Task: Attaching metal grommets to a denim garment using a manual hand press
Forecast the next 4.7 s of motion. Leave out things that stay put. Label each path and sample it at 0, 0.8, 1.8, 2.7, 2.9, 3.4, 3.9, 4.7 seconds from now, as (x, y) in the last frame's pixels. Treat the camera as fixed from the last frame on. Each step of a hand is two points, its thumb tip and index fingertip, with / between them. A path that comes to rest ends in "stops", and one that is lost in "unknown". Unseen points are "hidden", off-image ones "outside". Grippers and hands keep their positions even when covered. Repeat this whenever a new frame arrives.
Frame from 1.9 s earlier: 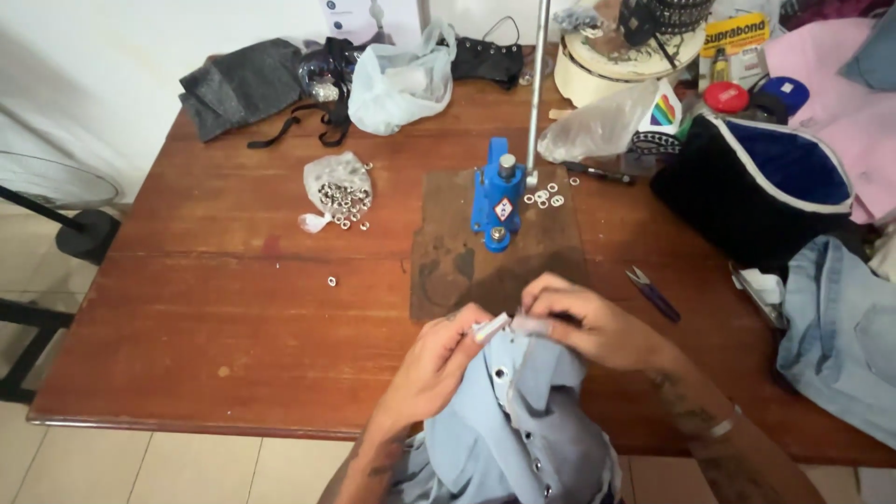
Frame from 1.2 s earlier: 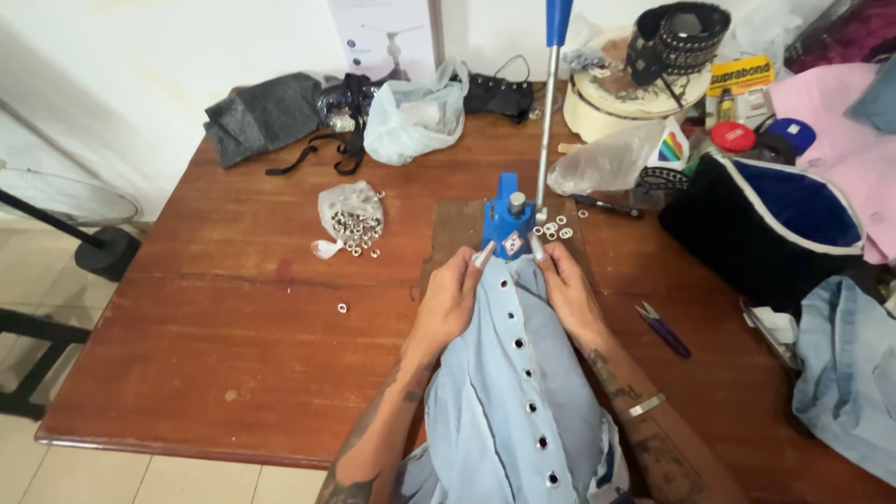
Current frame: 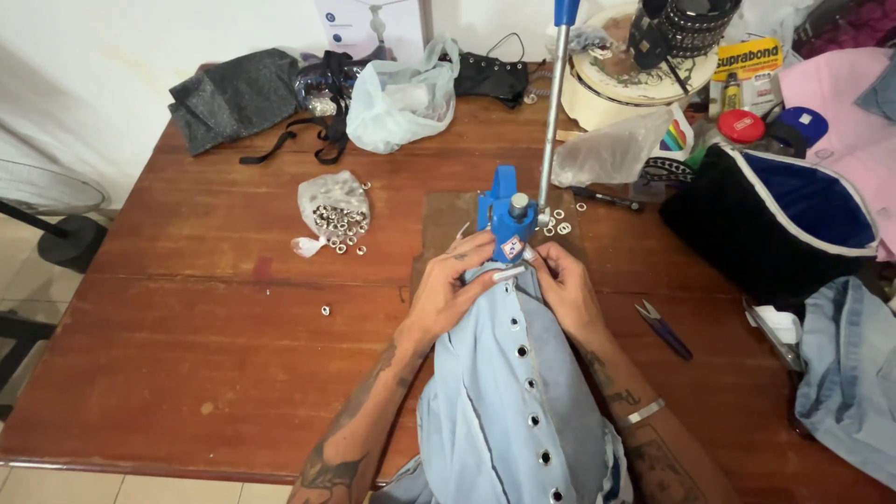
left hand: (502, 277)/(506, 252) (485, 286)/(475, 243) (502, 288)/(482, 231) (488, 277)/(487, 272) (484, 276)/(483, 270) (489, 285)/(481, 250) (487, 293)/(502, 276) (489, 295)/(511, 285)
right hand: (530, 256)/(525, 263) (529, 248)/(525, 258) (489, 241)/(516, 260) (507, 237)/(507, 221) (507, 239)/(506, 222) (507, 245)/(519, 214) (512, 243)/(529, 213) (609, 208)/(619, 210)

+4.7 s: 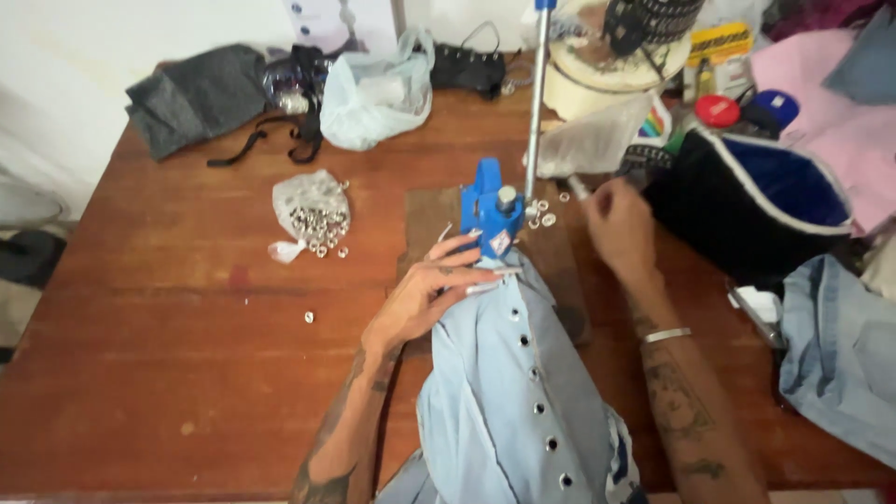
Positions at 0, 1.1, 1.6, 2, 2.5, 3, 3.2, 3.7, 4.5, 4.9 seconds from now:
light blue denim garment with grommets: (515, 392) (510, 398) (511, 393) (510, 393) (514, 393) (504, 388) (510, 388) (513, 411) (503, 408) (491, 402)
blue-handled metal lever of the hand press: (539, 84) (539, 84) (539, 84) (539, 84) (539, 84) (539, 84) (542, 67) (574, 267) (545, 336) (542, 339)
left hand: (475, 288)/(497, 278) (475, 292)/(496, 280) (474, 288)/(497, 278) (476, 286)/(500, 276) (476, 288)/(495, 283) (440, 85)/(442, 34) outside (658, 283)/(685, 276) (630, 495)/(579, 477) (629, 487)/(579, 484)
right hand: (589, 195)/(599, 197) (534, 272)/(531, 267) (500, 262)/(508, 258) (498, 265)/(507, 259) (491, 268)/(500, 257) (495, 263)/(524, 262) (500, 261)/(529, 262) (497, 257)/(533, 255) (497, 270)/(526, 272) (501, 269)/(522, 264)

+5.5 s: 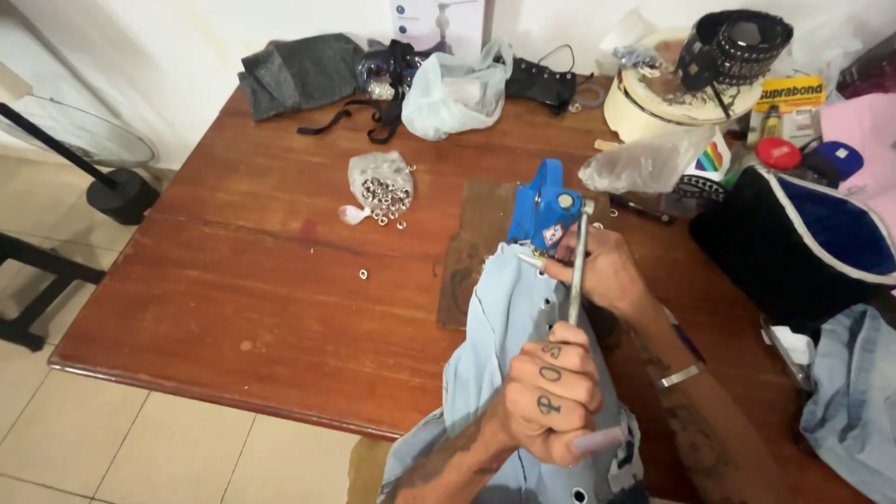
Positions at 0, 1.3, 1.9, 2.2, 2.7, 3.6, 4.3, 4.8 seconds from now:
light blue denim garment with grommets: (507, 381) (529, 378) (529, 379) (533, 374) (532, 431) (549, 500) (533, 470) (499, 462)
blue-handled metal lever of the hand press: (574, 316) hidden (611, 92) stops
right hand: (544, 265)/(565, 265) (533, 256)/(555, 261) (559, 270)/(561, 241) (561, 265)/(560, 249) (592, 365)/(581, 310) (613, 375)/(634, 364) (660, 381)/(654, 416) (576, 452)/(565, 439)

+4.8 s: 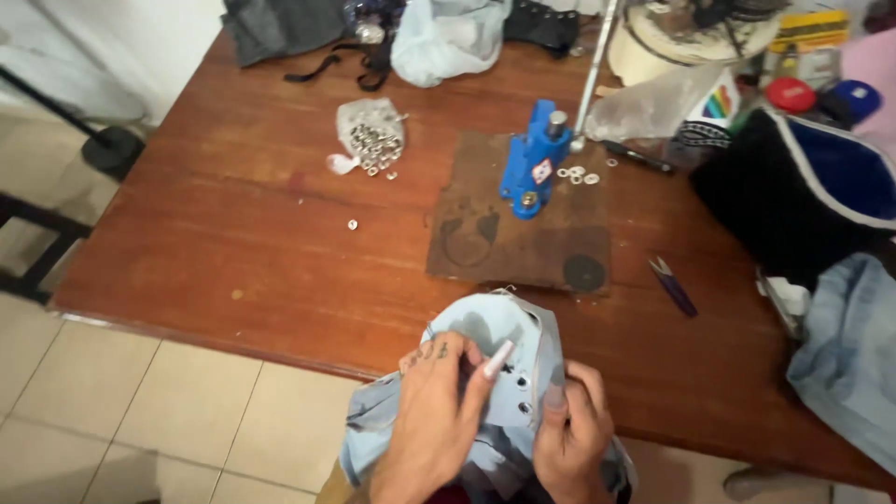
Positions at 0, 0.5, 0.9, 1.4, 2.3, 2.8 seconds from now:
light blue denim garment with grommets: (483, 403) (457, 421) (459, 461) (478, 417) (538, 374) (496, 373)
left hand: (490, 364)/(478, 371) (483, 450)/(487, 451) (418, 400)/(430, 402) (458, 260)/(459, 240) (300, 322)/(275, 307) (373, 350)/(381, 301)
right hand: (559, 395)/(550, 384) (609, 378)/(558, 357) (485, 389)/(474, 387) (566, 394)/(563, 389) (791, 416)/(784, 378) (563, 358)/(561, 315)

